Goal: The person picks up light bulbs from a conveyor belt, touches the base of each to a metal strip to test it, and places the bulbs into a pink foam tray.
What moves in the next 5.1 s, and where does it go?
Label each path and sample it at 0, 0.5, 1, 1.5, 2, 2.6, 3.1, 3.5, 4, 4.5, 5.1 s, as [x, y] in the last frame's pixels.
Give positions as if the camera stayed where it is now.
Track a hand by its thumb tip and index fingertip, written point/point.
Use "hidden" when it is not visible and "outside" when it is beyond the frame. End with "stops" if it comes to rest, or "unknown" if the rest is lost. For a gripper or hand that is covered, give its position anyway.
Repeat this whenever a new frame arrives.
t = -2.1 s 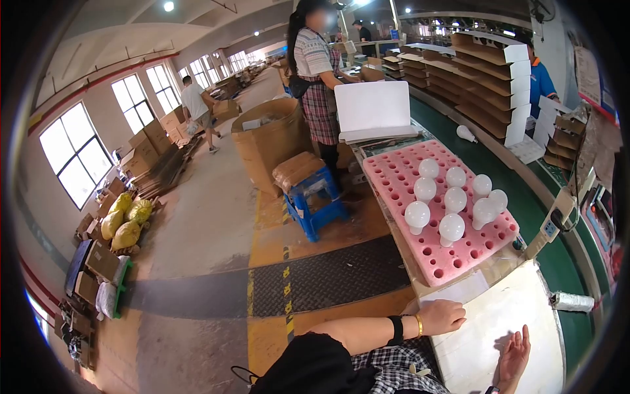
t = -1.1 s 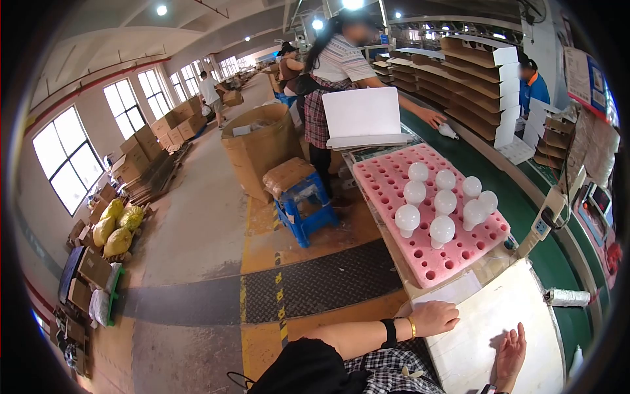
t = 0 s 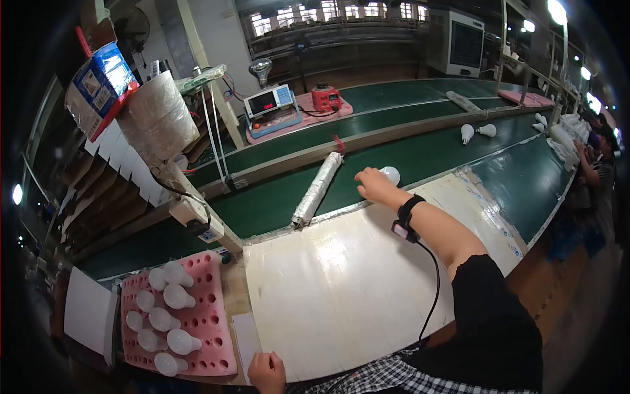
white light bulb: [388, 176] [361, 192] [328, 264] [480, 192] [362, 256] [331, 240] [331, 243] [333, 242] stops
right hand: [358, 190]/[356, 183] [364, 190]/[364, 189] [321, 253]/[311, 258] [483, 207]/[477, 190] [365, 234]/[354, 238] [329, 239]/[317, 242] stops

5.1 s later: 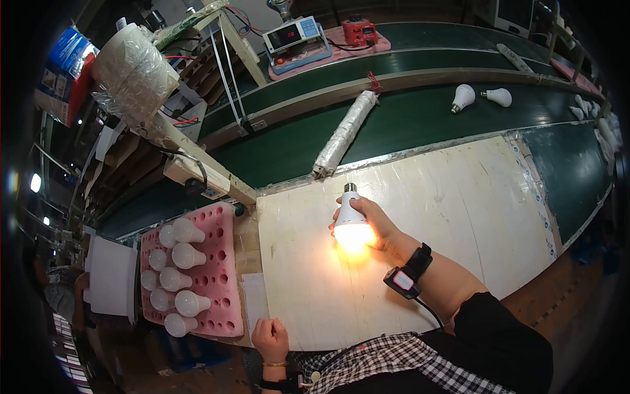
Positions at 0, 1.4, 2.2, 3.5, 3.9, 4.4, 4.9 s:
white light bulb: [351, 220] [352, 219] [246, 142] stops
white light bulb: [463, 97] [463, 97] [423, 97] [363, 198] [362, 197] [259, 137] [259, 137]
white light bulb: [498, 97] [498, 97] [498, 97] [498, 97] [498, 97] [498, 97] [423, 116]
right hand: [352, 201]/[339, 202] [352, 196]/[337, 201] [418, 109]/[414, 99] [362, 180]/[349, 181] [361, 180]/[349, 180] [356, 111]/[356, 109] [432, 123]/[436, 110]

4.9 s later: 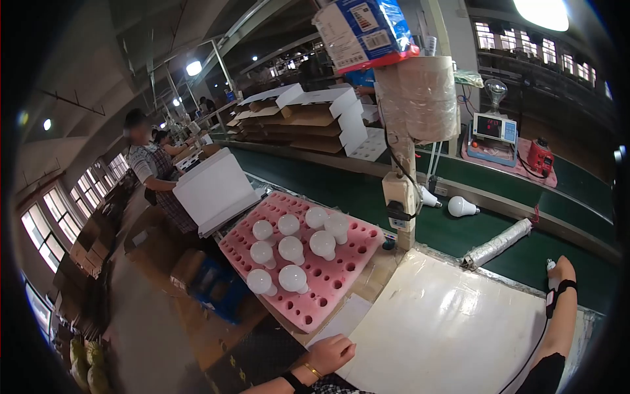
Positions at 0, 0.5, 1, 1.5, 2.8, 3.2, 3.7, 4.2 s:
white light bulb: [552, 266] [488, 315] [484, 309] [476, 308] [476, 226] stops
right hand: [552, 275]/[560, 265] [506, 291]/[493, 288] [491, 296]/[481, 289] [489, 297]/[480, 288] [476, 300]/[466, 291] [465, 303]/[459, 297] stops

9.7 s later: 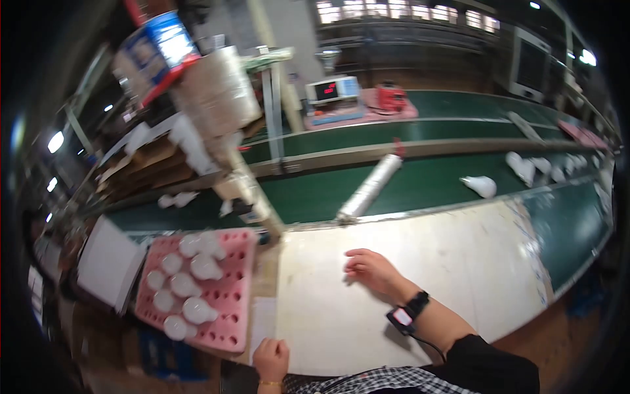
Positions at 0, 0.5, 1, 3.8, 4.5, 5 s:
white light bulb: [480, 185] hidden hidden [293, 178] stops
white light bulb: [515, 163] [515, 163] [515, 163] hidden [411, 263] [397, 285]

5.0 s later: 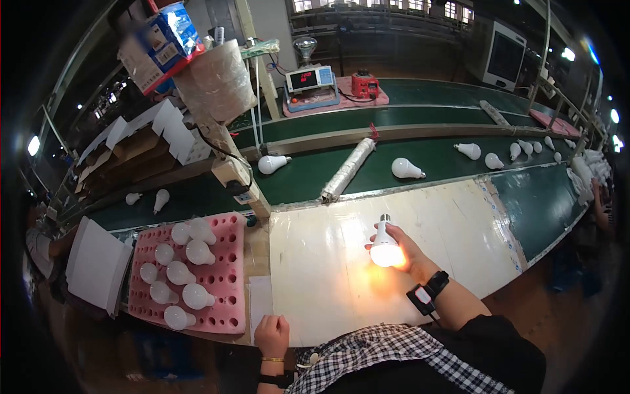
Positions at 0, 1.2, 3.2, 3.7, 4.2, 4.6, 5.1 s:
white light bulb: [385, 245] [282, 142] [282, 142] [282, 142] [282, 142] [282, 142] hidden
white light bulb: [407, 168] [378, 173] [289, 170] stops
white light bulb: [469, 151] [469, 151] [469, 151] [420, 163] [377, 223] [374, 242] [370, 237]
right hand: [387, 227]/[376, 229] [381, 176]/[381, 156] [346, 167]/[341, 163] [416, 167]/[422, 159] [379, 209]/[369, 211] [372, 226]/[363, 228] [368, 225]/[361, 226]

